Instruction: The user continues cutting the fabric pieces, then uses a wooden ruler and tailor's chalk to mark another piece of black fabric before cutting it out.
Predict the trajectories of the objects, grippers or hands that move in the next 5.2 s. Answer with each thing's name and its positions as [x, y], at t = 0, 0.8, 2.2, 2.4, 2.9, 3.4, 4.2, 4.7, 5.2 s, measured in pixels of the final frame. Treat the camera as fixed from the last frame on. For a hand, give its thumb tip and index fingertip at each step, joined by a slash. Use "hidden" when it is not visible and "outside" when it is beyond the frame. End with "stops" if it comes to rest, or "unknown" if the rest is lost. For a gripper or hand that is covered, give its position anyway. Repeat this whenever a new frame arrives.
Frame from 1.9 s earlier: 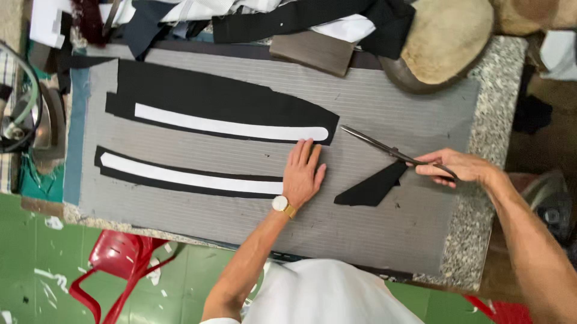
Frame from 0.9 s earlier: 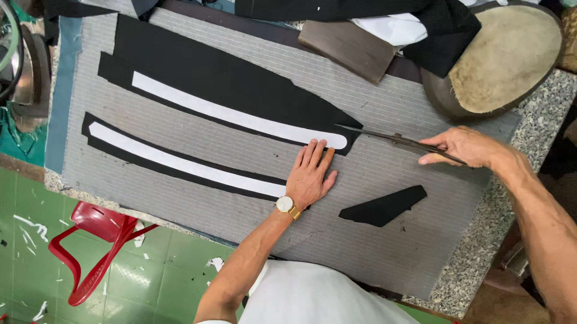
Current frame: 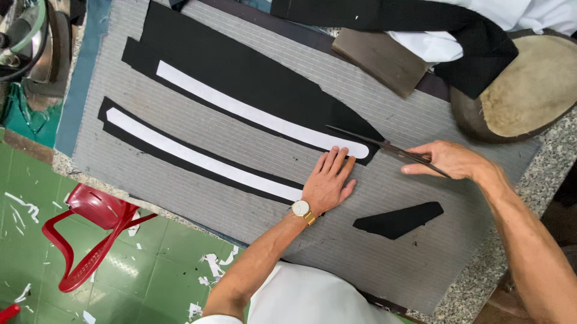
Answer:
large metal tailor's shears: [388, 147] [347, 132] [281, 111] [267, 103] [241, 92] [217, 83] [184, 69] [254, 89] [448, 180]
left hand: [356, 182]/[354, 158] [354, 181]/[353, 158] [237, 129]/[226, 106] [238, 131]/[227, 105] [234, 129]/[222, 103] [233, 129]/[222, 104] [229, 127]/[219, 103] [214, 104]/[211, 87] [209, 93]/[207, 71]
right hand: [401, 169]/[397, 161] [354, 157]/[361, 140] [289, 135]/[299, 129] [272, 127]/[286, 119] [245, 116]/[261, 111] [218, 105]/[237, 103] [182, 88]/[203, 90] [251, 122]/[256, 101] [423, 201]/[435, 202]

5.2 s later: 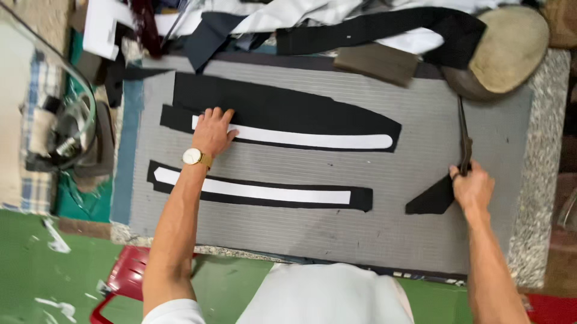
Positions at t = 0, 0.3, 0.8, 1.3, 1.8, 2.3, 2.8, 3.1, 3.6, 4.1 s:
black strip with round-ended white band: [284, 139] [296, 143] [316, 156] [295, 157] [287, 198] [274, 202] [284, 235] [263, 226] stops
black strip with pointed white band: [257, 193] [257, 193] [257, 193] [257, 193] [257, 193] [271, 210] hidden hidden hidden hidden
long tapered black fabric piece: [279, 106] [279, 106] [279, 106] [279, 106] [279, 106] [279, 106] [279, 106] [279, 106] [293, 109] [266, 175]
left hand: [237, 132]/[232, 114] [236, 136]/[227, 123] [232, 163]/[226, 147] [199, 171]/[200, 160] [178, 192]/[183, 176] [192, 203]/[192, 179] [190, 237]/[195, 215] [179, 140]/[177, 142] [188, 98]/[184, 105] [172, 134]/[170, 135]
right hand: [451, 169]/[462, 167] [449, 175]/[463, 162] [380, 144]/[398, 141] [378, 141]/[387, 141] [382, 196]/[383, 195] [349, 207]/[365, 204] [372, 241]/[373, 242] [401, 194]/[412, 186] [375, 127]/[382, 124] [400, 179]/[405, 173]

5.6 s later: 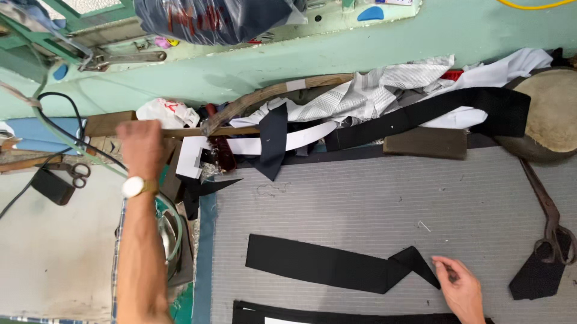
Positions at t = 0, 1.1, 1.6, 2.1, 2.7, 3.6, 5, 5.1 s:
wooden ruler: [203, 131] [311, 226] [308, 252] [293, 263] [290, 299] outside [335, 292] [334, 288]
blue tailor's chalk: [371, 14] [371, 14] [371, 14] [363, 26] [426, 228] [421, 272] [453, 283] [450, 284]
left hand: [153, 139]/[157, 130] [236, 237]/[217, 223] [300, 245]/[304, 240] [294, 260]/[293, 255] [288, 300]/[283, 295] outside [331, 294]/[323, 292] [328, 290]/[321, 289]
right hand: [439, 265]/[432, 262] [359, 266]/[352, 245] [359, 131]/[356, 122] [372, 31]/[367, 18] [425, 230]/[423, 224] [417, 271]/[416, 264] [455, 285]/[447, 273] [450, 286]/[444, 275]

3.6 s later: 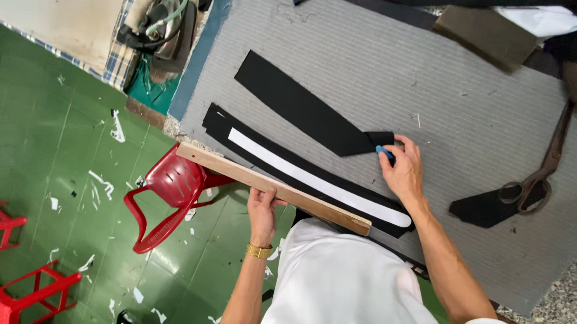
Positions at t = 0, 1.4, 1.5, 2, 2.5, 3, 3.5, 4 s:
wooden ruler: [273, 188] [300, 141] [301, 138] [302, 135] [298, 131] [298, 131] [299, 132] [294, 129]
blue tailor's chalk: [385, 152] [406, 171] [402, 171] [400, 175] [395, 174] [409, 152] [302, 88] [259, 67]
left hand: [272, 189]/[268, 186] [295, 140]/[290, 138] [295, 136]/[289, 135] [292, 129]/[288, 130] [292, 128]/[288, 129] stops
right hand: [381, 155]/[385, 150] [406, 177]/[406, 168] [401, 176]/[402, 168] [400, 181]/[402, 172] [397, 179]/[396, 170] [409, 156]/[410, 147] [304, 93]/[302, 83] [261, 71]/[260, 63]

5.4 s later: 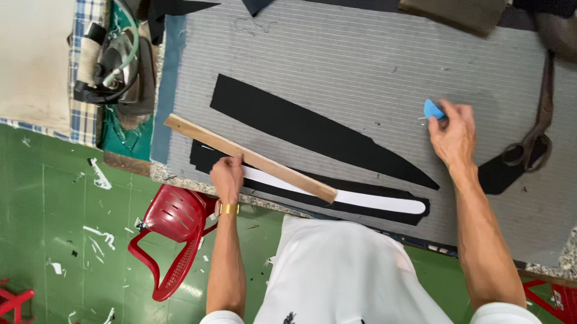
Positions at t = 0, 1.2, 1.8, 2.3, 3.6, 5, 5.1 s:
black strip with round-ended white band: [307, 191] [307, 191] [307, 191] [307, 191] [299, 190] [307, 205] [307, 206]
long tapered black fabric piece: [316, 131] [320, 141] [319, 138] [320, 140] [327, 136] stops
wooden ruler: [251, 158] [257, 134] stops
left hand: [239, 155]/[236, 163] [220, 121]/[227, 114] [218, 125]/[225, 116] [214, 132]/[219, 117] [197, 155]/[192, 146] [277, 199]/[278, 189] [268, 198]/[269, 191]
right hand: [432, 120]/[442, 102] [427, 171]/[417, 164] [426, 174]/[419, 164] [432, 175]/[424, 166] [388, 202]/[387, 194] [395, 246]/[385, 242] [399, 244]/[388, 241]

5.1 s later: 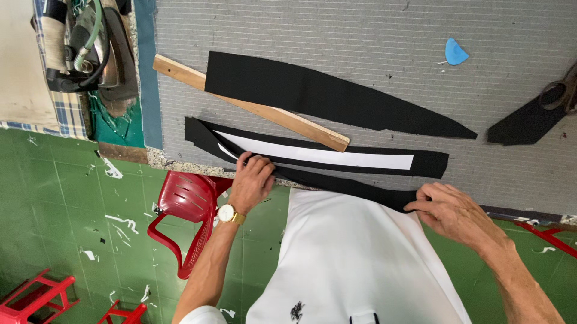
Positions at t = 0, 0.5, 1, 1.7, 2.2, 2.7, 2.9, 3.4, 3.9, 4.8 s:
black strip with round-ended white band: [316, 180] [325, 171] [320, 164] stops
wooden ruler: [252, 105] [252, 105] [252, 105] [252, 105] [254, 108] [239, 104] [213, 98] [194, 102] [233, 95] [253, 126]
left hand: [273, 174]/[273, 167] [239, 165]/[246, 157] [236, 152]/[232, 148] [215, 102]/[198, 95] [205, 75]/[183, 80] [201, 65]/[186, 71] [152, 63]/[151, 65] [149, 83]/[152, 87] [179, 79]/[186, 84] [207, 103]/[203, 120]
right hand: [420, 211]/[407, 208] [431, 195]/[418, 184] [430, 175]/[418, 165] [451, 119]/[452, 107] [421, 125]/[429, 118] [435, 114]/[444, 99] [437, 123]/[446, 110] [445, 126]/[454, 123] [445, 116]/[451, 114] [437, 120]/[444, 112]

